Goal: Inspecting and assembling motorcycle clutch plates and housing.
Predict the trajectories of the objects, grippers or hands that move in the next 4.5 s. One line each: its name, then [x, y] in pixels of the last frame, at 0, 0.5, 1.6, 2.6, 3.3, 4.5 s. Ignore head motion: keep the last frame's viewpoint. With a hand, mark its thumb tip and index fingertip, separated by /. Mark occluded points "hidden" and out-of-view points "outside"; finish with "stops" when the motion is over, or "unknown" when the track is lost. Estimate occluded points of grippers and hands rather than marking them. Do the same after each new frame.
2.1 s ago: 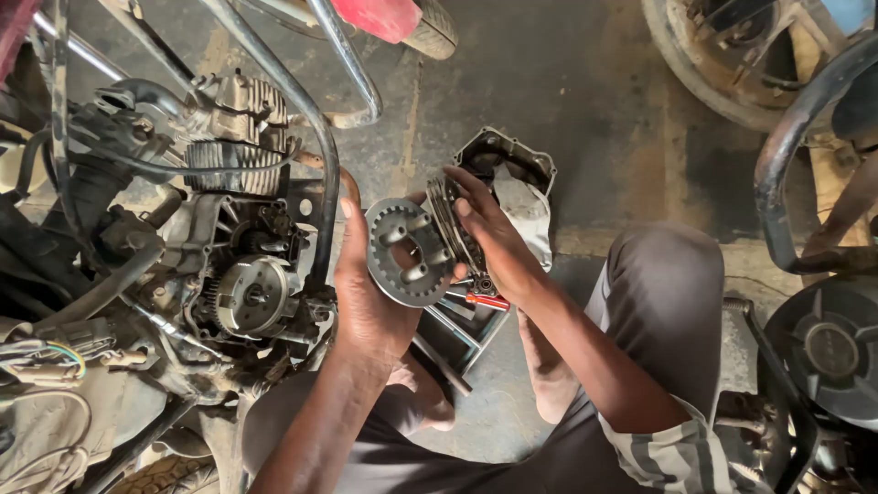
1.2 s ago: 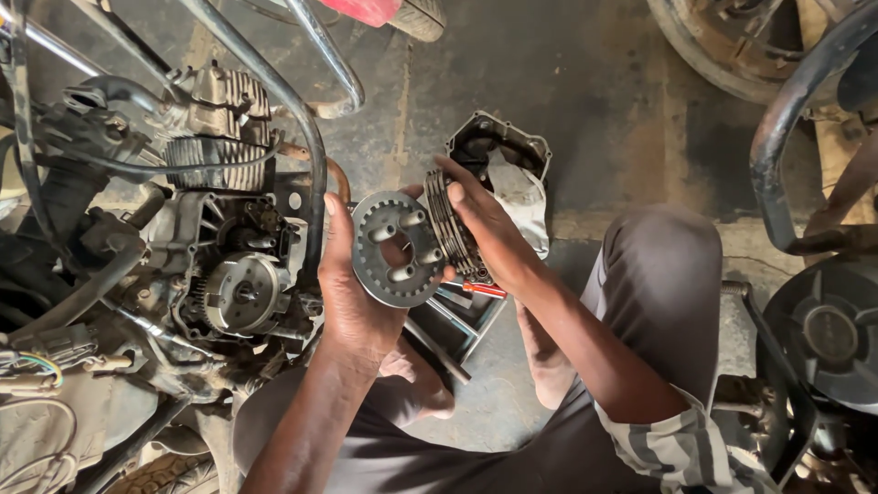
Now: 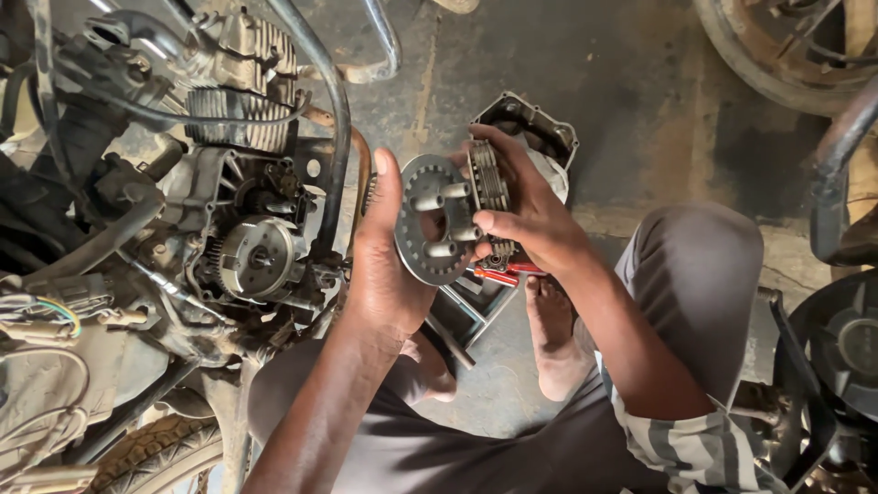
grey clutch pressure plate with four posts: [434, 220] [443, 227] [437, 233] [433, 244] [424, 240] [410, 240]
ribbed silver clutch hub: [495, 199] [504, 205] [490, 202] [469, 226] [466, 234] [464, 221]
stack of dark clutch plates: [487, 200] [498, 205] [483, 203] [471, 226] [469, 234] [468, 222]
left hand: [368, 159]/[463, 161] [384, 161]/[478, 172] [415, 162]/[454, 184] [439, 184]/[452, 200] [419, 175]/[436, 195] [407, 175]/[430, 190]
right hand: [482, 221]/[477, 129] [493, 238]/[476, 138] [471, 251]/[480, 151] [458, 258]/[453, 181] [460, 240]/[437, 189] [453, 241]/[446, 171]

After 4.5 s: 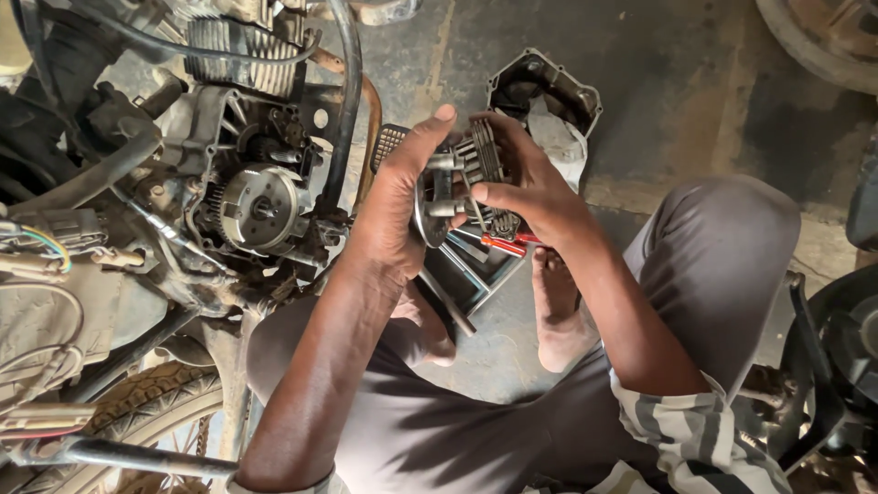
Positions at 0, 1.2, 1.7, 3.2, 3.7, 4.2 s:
grey clutch pressure plate with four posts: [435, 189] [445, 195] [427, 194] [420, 192] [409, 187] [406, 183]
ribbed silver clutch hub: [490, 176] [507, 189] [482, 188] [478, 190] [471, 182] [462, 178]
stack of dark clutch plates: [494, 177] [528, 181] [521, 182] [503, 199] [495, 155] [490, 193]
toothed steel clutch ring: hidden hidden hidden [508, 232] [506, 242] [486, 268]
left hand: [439, 113]/[459, 137] [460, 145]/[486, 150] [454, 165]/[476, 136] [445, 154]/[462, 146] [437, 151]/[454, 133] [422, 142]/[437, 139]
right hand: [479, 195]/[472, 121] [533, 186]/[486, 136] [548, 159]/[488, 146] [509, 224]/[457, 129] [519, 191]/[489, 120] [501, 164]/[460, 159]

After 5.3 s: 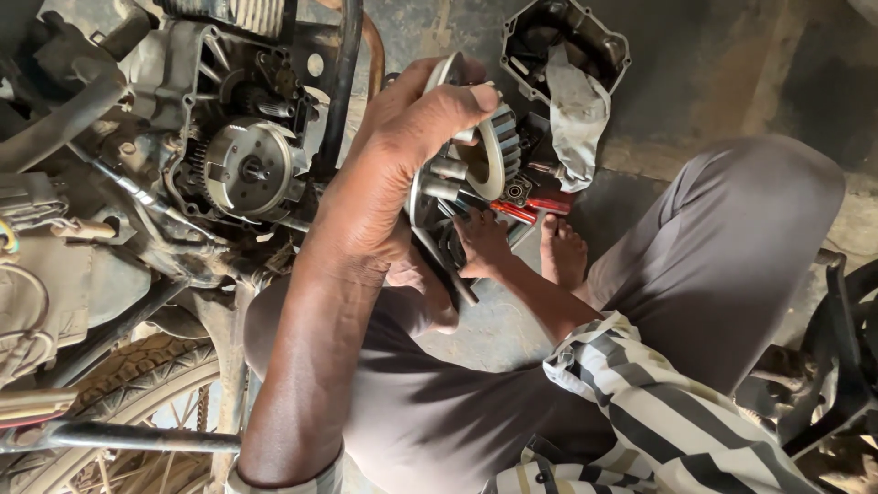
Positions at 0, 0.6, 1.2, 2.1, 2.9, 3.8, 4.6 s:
grey clutch pressure plate with four posts: [436, 148] [442, 149] [449, 148] [464, 153] [465, 152] [444, 152] [450, 150]
ribbed silver clutch hub: [492, 148] [498, 148] [505, 151] [517, 152] [522, 151] [496, 154] [492, 160]
stack of dark clutch plates: [464, 244] [465, 243] [478, 246] [486, 244] [480, 222] [456, 221] [443, 243]
left hand: [478, 103]/[487, 77] [482, 111]/[492, 77] [489, 114]/[498, 84] [510, 116]/[515, 96] [512, 118]/[514, 93] [481, 114]/[504, 95] [485, 113]/[504, 95]
right hand: [465, 275]/[457, 216] [463, 281]/[450, 215] [475, 231]/[479, 219] [469, 233]/[470, 210] [470, 223]/[459, 203] [462, 219]/[476, 205] [458, 236]/[467, 228]

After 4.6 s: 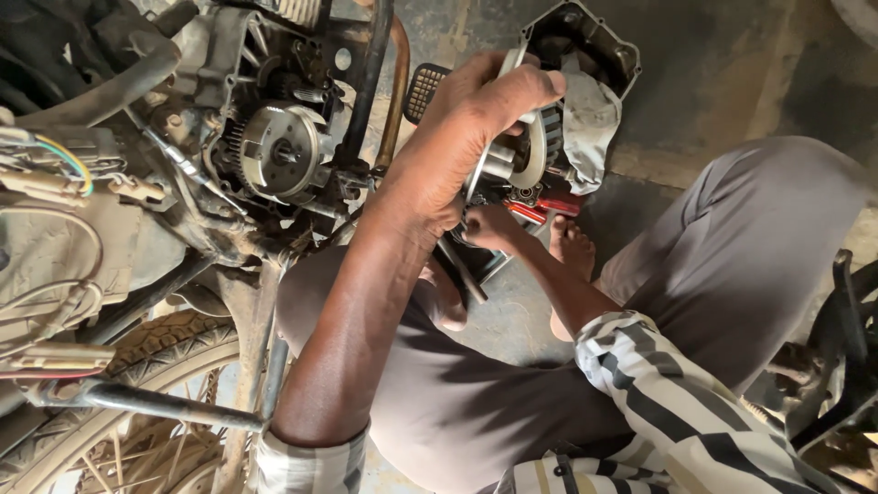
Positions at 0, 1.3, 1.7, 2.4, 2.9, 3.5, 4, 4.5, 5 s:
grey clutch pressure plate with four posts: [497, 129] [498, 127] [491, 124] [494, 127] [495, 112] [480, 112] [481, 125] [480, 131] [487, 125]
ribbed silver clutch hub: [538, 140] [525, 142] [522, 140] [523, 141] [525, 128] [514, 125] [512, 136] [511, 138] [518, 141]
left hand: [544, 88]/[546, 80] [547, 85]/[548, 66] [538, 85]/[541, 68] [540, 82]/[547, 69] [537, 70]/[542, 36] [528, 62]/[537, 55] [530, 75]/[542, 59] [527, 77]/[540, 60] [533, 84]/[548, 76]
right hand: [465, 236]/[474, 229] [470, 231]/[471, 212] [467, 189]/[482, 158] [547, 155]/[540, 165] [512, 149]/[521, 147] [461, 238]/[464, 221] [472, 247]/[471, 237] [460, 243]/[462, 222] [465, 203]/[474, 180]

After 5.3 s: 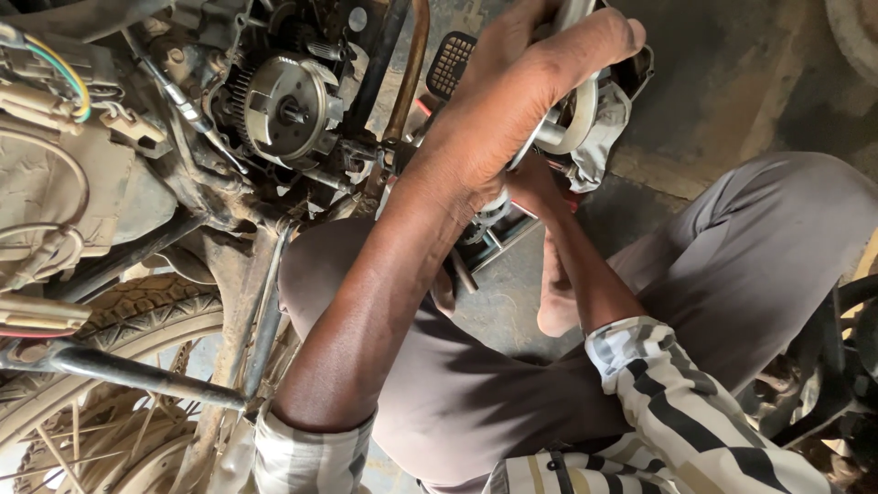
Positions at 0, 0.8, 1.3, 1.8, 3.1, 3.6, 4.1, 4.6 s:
grey clutch pressure plate with four posts: [550, 89] [552, 96] [556, 101] [557, 105] [543, 109] [546, 111] [547, 101] [534, 81]
ribbed silver clutch hub: [582, 107] [586, 109] [592, 106] [594, 104] [582, 103] [587, 108] [592, 103] [587, 78]
left hand: [622, 42]/[615, 40] [632, 43]/[624, 41] [628, 42]/[613, 52] [549, 60]/[548, 58] [622, 48]/[608, 30] [624, 57]/[609, 40] [624, 42]/[618, 34] [601, 5]/outside
right hand: [494, 182]/[502, 172] [502, 159]/[520, 139] [491, 144]/[510, 121] [466, 198]/[473, 174] [549, 162]/[556, 150] [558, 175]/[566, 162] [546, 118]/[551, 98] [550, 106]/[551, 103]

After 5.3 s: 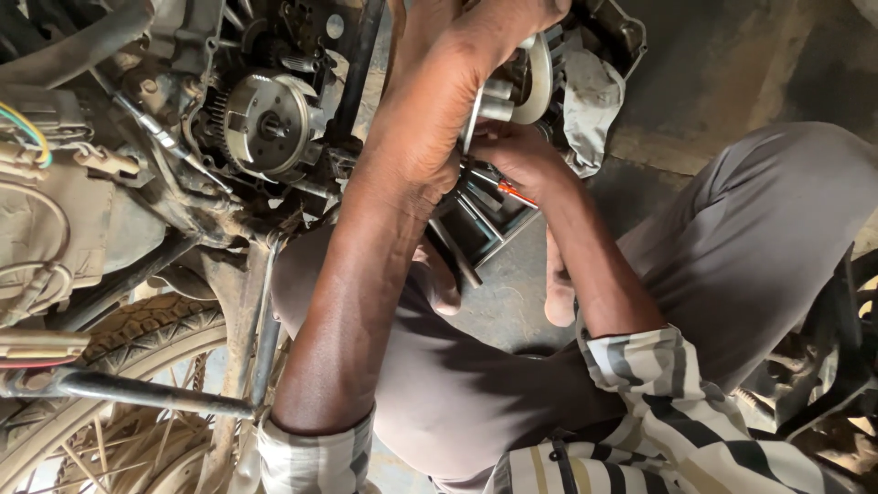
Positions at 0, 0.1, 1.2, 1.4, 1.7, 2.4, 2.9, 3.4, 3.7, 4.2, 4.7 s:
grey clutch pressure plate with four posts: [487, 82] [488, 80] [578, 0] outside [600, 56] [594, 71] [595, 66] [632, 63] [653, 66] [548, 110] [578, 90]
ribbed silver clutch hub: [538, 75] [539, 73] [664, 8] outside [733, 65] [650, 84] [666, 84] [640, 96] [649, 93] [589, 117] [585, 113]
left hand: [544, 12]/outside [543, 16]/outside outside outside outside outside/[647, 8] outside [702, 68]/outside [724, 94]/outside [566, 8]/[601, 57] outside/[588, 33]
right hand: [463, 150]/[460, 131] [481, 116]/[485, 100] [719, 11]/outside outside outside [671, 47]/outside [671, 46]/outside [606, 84]/[612, 33] [567, 112]/[610, 40] [614, 79]/[628, 14] [567, 97]/[601, 35]

